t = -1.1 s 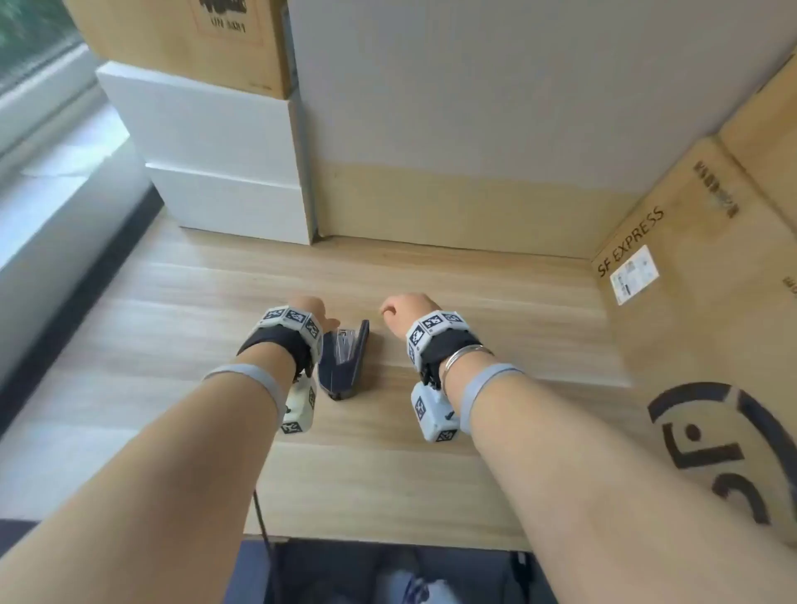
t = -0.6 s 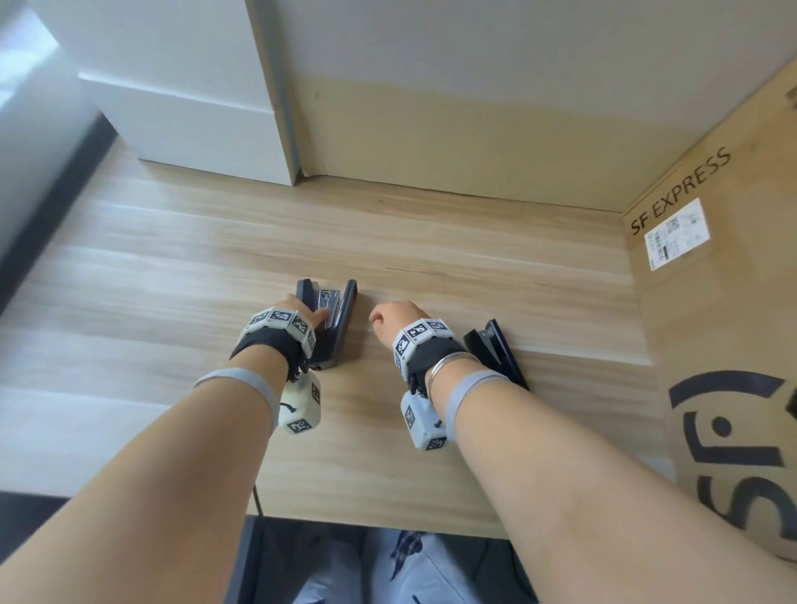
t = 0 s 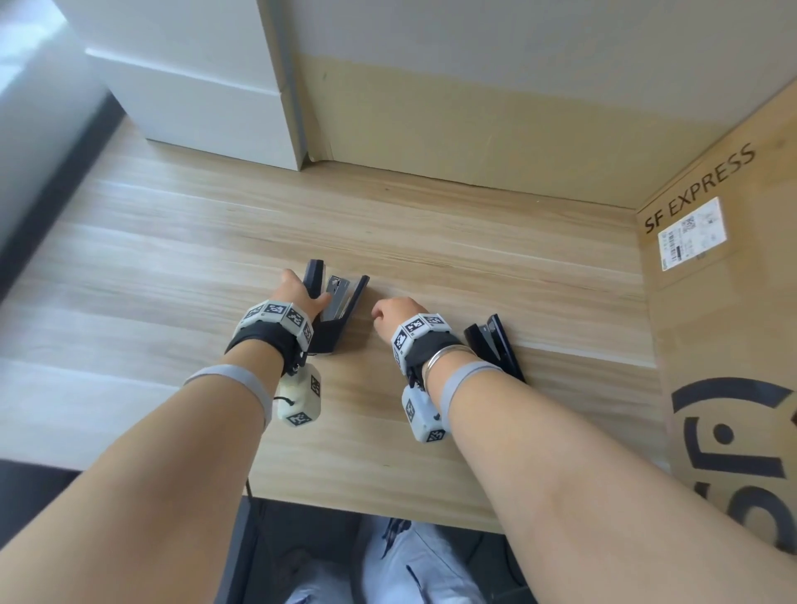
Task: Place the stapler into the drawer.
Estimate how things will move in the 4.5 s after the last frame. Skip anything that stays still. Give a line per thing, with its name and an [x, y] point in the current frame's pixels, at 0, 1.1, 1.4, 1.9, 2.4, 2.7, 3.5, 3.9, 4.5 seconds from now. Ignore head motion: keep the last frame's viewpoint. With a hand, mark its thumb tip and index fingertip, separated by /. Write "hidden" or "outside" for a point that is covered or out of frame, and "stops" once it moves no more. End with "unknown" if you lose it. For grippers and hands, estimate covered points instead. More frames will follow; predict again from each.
large black stapler: [331, 309] [61, 468] [14, 545] [72, 549] [102, 521] [101, 523] hidden hidden hidden
slim black stapler: [496, 346] [496, 346] [496, 346] [496, 346] [496, 346] [496, 346] [496, 346] [496, 346] [481, 339]
left hand: [328, 294]/[300, 293] [72, 464]/[42, 449] [13, 553]/outside [74, 566]/[48, 558] [103, 542]/[79, 536] [104, 544]/[81, 535] [115, 499]/[122, 483] [233, 407]/[236, 393] [299, 358]/[296, 351]
right hand: [385, 314]/[374, 314] [257, 399]/[253, 378] [232, 405]/[231, 367] [225, 402]/[225, 360] [228, 405]/[225, 362] [227, 407]/[226, 362] [238, 416]/[230, 376] [360, 379]/[356, 347] [467, 357]/[491, 316]

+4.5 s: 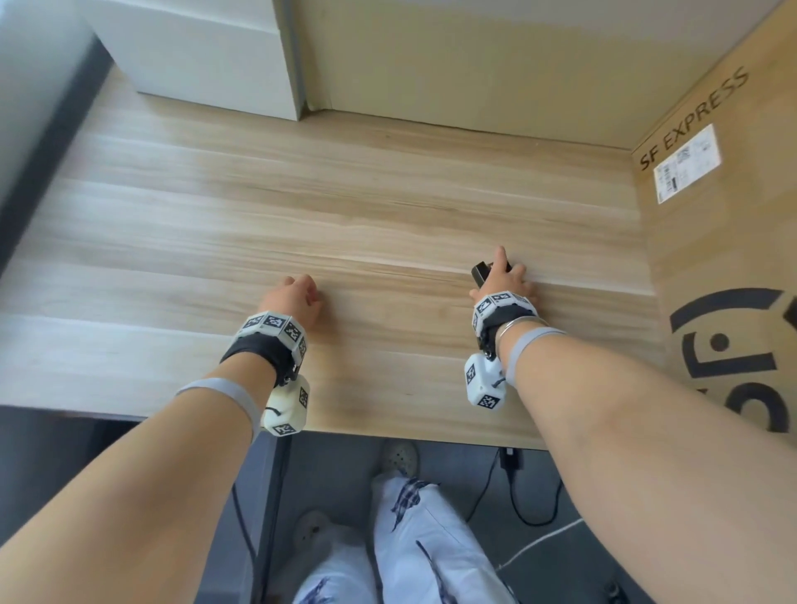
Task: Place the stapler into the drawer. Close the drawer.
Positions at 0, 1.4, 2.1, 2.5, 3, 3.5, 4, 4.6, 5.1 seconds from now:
slim black stapler: [491, 275] [163, 501] [193, 496] [192, 490] [192, 493] [192, 493] [192, 493] [192, 493] hidden
gray drawer with wooden front: [253, 517] [253, 517] [253, 517] [253, 517] [253, 517] [216, 489] [216, 482] [220, 444] [220, 419]
left hand: [316, 301]/[312, 297] [88, 518]/[101, 511] [116, 528]/[127, 523] [120, 534]/[131, 528] [85, 591]/[101, 584] outside outside [152, 512]/[148, 535] [178, 436]/[168, 468]
right hand: [478, 293]/[499, 253] [139, 497]/[168, 459] [184, 493]/[203, 464] [189, 482]/[209, 453] [163, 455]/[155, 459] [266, 360]/[257, 339] [273, 366]/[260, 332] stops

